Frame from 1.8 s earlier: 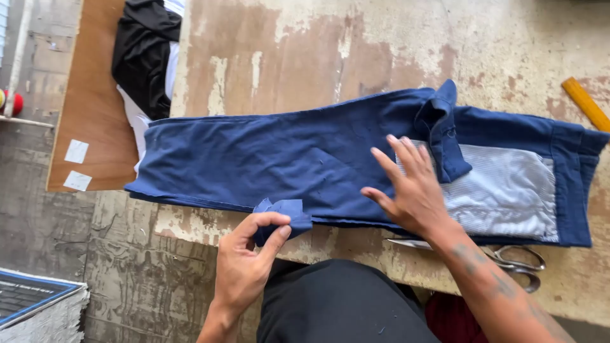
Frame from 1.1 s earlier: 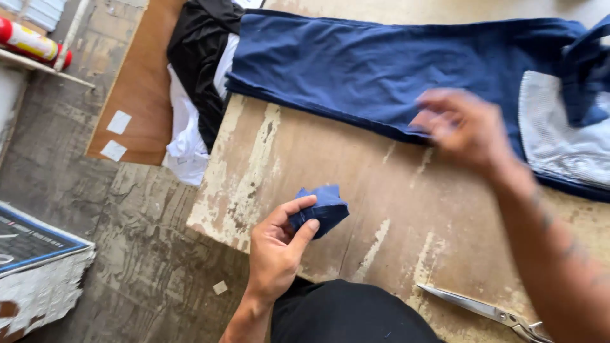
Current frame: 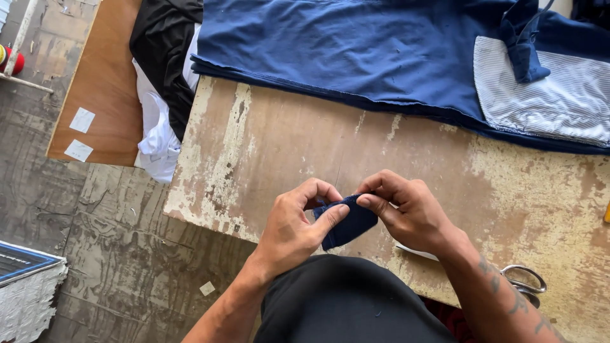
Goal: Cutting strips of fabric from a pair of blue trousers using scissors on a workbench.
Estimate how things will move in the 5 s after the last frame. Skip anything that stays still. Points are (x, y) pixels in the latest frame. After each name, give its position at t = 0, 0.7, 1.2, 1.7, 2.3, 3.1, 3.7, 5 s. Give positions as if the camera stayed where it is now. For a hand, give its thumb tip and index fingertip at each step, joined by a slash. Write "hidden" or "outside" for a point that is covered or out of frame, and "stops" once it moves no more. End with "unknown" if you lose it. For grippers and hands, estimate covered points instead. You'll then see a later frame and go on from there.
blue fabric cuff piece: (347, 219) (334, 155) (332, 162) (332, 158) (334, 168) stops
large metal scissors: (503, 276) (503, 276) (503, 276) (503, 276) (479, 269) (359, 279) (357, 280) (361, 287)
left hand: (348, 210)/(341, 202) (338, 193)/(337, 195) (333, 209)/(335, 202) (334, 202)/(335, 199) (328, 209)/(339, 209) (327, 211)/(335, 211) (327, 209)/(335, 210) (408, 279)/(422, 226)
right hand: (367, 197)/(359, 195) (361, 192)/(352, 190) (345, 213)/(340, 200) (348, 202)/(351, 198) (519, 308)/(506, 262) (351, 327)/(373, 285) stops

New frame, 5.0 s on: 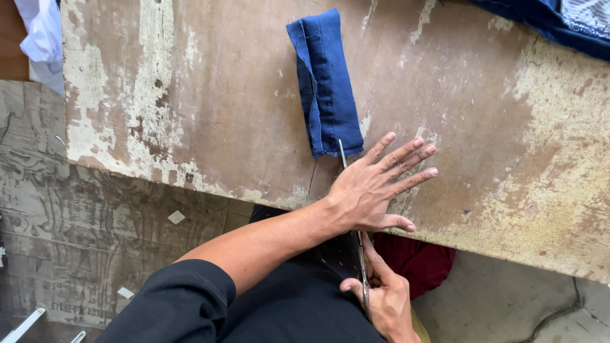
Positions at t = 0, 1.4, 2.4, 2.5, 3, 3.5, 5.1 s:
blue fabric cuff piece: (326, 86) (331, 108) (361, 175) (363, 177) (376, 174) (381, 184) (388, 191)
large metal scissors: (358, 243) (388, 267) (383, 268) (387, 280) (396, 277) (399, 282) (404, 290)
left hand: (415, 231)/(440, 168) (335, 132)/(325, 113) (348, 215)/(327, 110) (357, 229)/(327, 104) (365, 216)/(322, 105) (368, 236)/(331, 123) (387, 236)/(338, 119)
right hand: (344, 283)/(365, 237) outside/(398, 269) (413, 314)/(393, 279) outside/(397, 288) outside/(403, 284) outside/(408, 285) outside/(412, 289)

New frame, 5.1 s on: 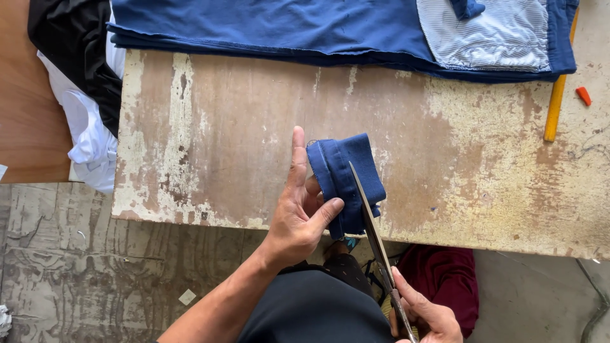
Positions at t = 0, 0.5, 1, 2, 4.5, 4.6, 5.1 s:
blue fabric cuff piece: (344, 181) (337, 183) (336, 165) (338, 181) (268, 201) (275, 208) (288, 216)
large metal scissors: (385, 269) (380, 270) (385, 274) (383, 275) (378, 201) (375, 207) (382, 220)
left hand: (341, 200)/(295, 134) (336, 203)/(288, 136) (334, 177)/(282, 117) (340, 200)/(291, 132) (259, 211)/(173, 208) (269, 217)/(186, 218) (279, 232)/(204, 228)
right hand: (387, 337)/(394, 270) (390, 339)/(390, 279) (397, 337)/(396, 284) outside/(392, 277) (422, 227)/(386, 199) (405, 236)/(372, 202) (427, 258)/(380, 211)

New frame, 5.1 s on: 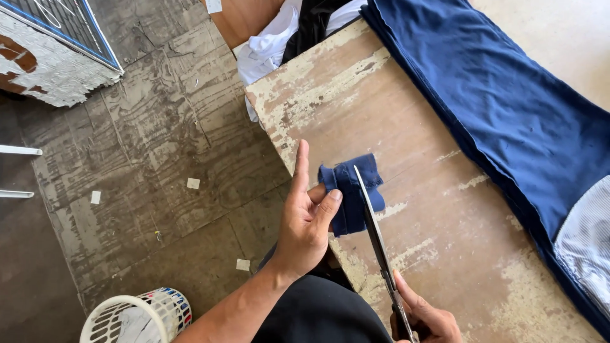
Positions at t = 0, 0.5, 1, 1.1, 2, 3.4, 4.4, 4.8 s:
blue fabric cuff piece: (350, 192) (362, 189) (360, 179) (363, 179) (371, 188) (354, 187) (349, 186) (358, 178)
large metal scissors: (389, 276) (404, 283) (409, 286) (411, 287) (409, 279) (431, 203) (428, 187) (428, 187)
left hand: (335, 193)/(300, 141) (360, 192)/(318, 146) (364, 191)/(317, 142) (368, 196)/(319, 142) (373, 219)/(375, 163) (346, 200)/(345, 177) (339, 190)/(337, 153) (347, 179)/(350, 158)
right hand: (391, 334)/(392, 272) (383, 340)/(409, 280) outside/(411, 285) outside/(413, 283) (395, 320)/(405, 282) (412, 242)/(435, 213) (346, 206)/(362, 187) (383, 190)/(393, 172)

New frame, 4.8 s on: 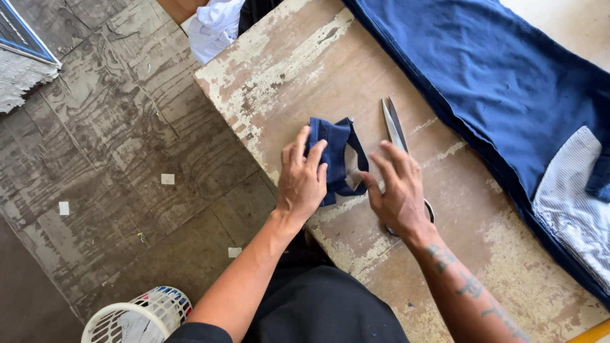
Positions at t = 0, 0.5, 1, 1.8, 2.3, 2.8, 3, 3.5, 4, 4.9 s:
blue fabric cuff piece: (335, 160) (338, 156) (329, 150) (332, 153) (332, 152) (331, 151) (331, 151) (334, 157) (333, 157) (337, 170)
large metal scissors: (404, 162) (404, 162) (423, 195) (384, 264) (367, 238) (372, 250) (377, 257) (357, 219) (355, 214) (453, 228)
left hand: (323, 163)/(324, 141) (337, 167)/(339, 147) (343, 200)/(351, 183) (328, 199)/(332, 201) (345, 200)/(341, 191) (413, 233)/(421, 179) (402, 219)/(410, 195) (336, 182)/(317, 135) (335, 184)/(317, 136) (324, 158)/(320, 149)
right hand: (361, 173)/(370, 152) (361, 199)/(369, 181) (406, 241)/(420, 212) (387, 298)/(387, 259) (366, 282)/(376, 241) (365, 281)/(377, 249) (370, 284)/(380, 253) (356, 260)/(368, 225) (353, 253)/(364, 218) (434, 266)/(454, 234)

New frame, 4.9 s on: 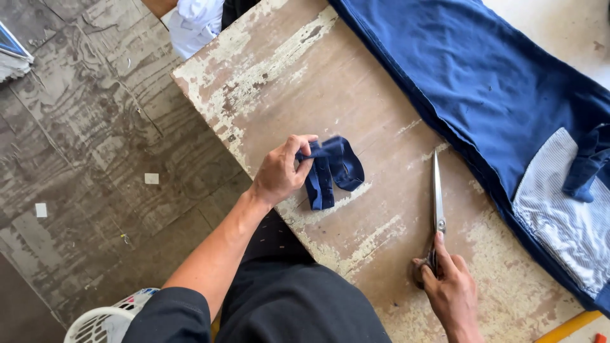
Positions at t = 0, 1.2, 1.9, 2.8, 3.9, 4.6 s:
blue fabric cuff piece: (324, 171) (352, 171) (326, 167) (324, 166) (326, 162) (326, 158)
large metal scissors: (439, 227) (441, 227) (439, 242) (343, 250) (343, 230) (343, 209)
left hand: (311, 159)/(307, 150) (357, 186)/(356, 162) (336, 196)/(338, 162) (331, 192)/(334, 136) (332, 193)/(329, 131) (331, 193)/(326, 128)
right hand: (421, 265)/(440, 233) (356, 201)/(370, 177) (421, 275)/(440, 253) (323, 293)/(351, 257) (322, 268)/(352, 234) (320, 252)/(348, 217)

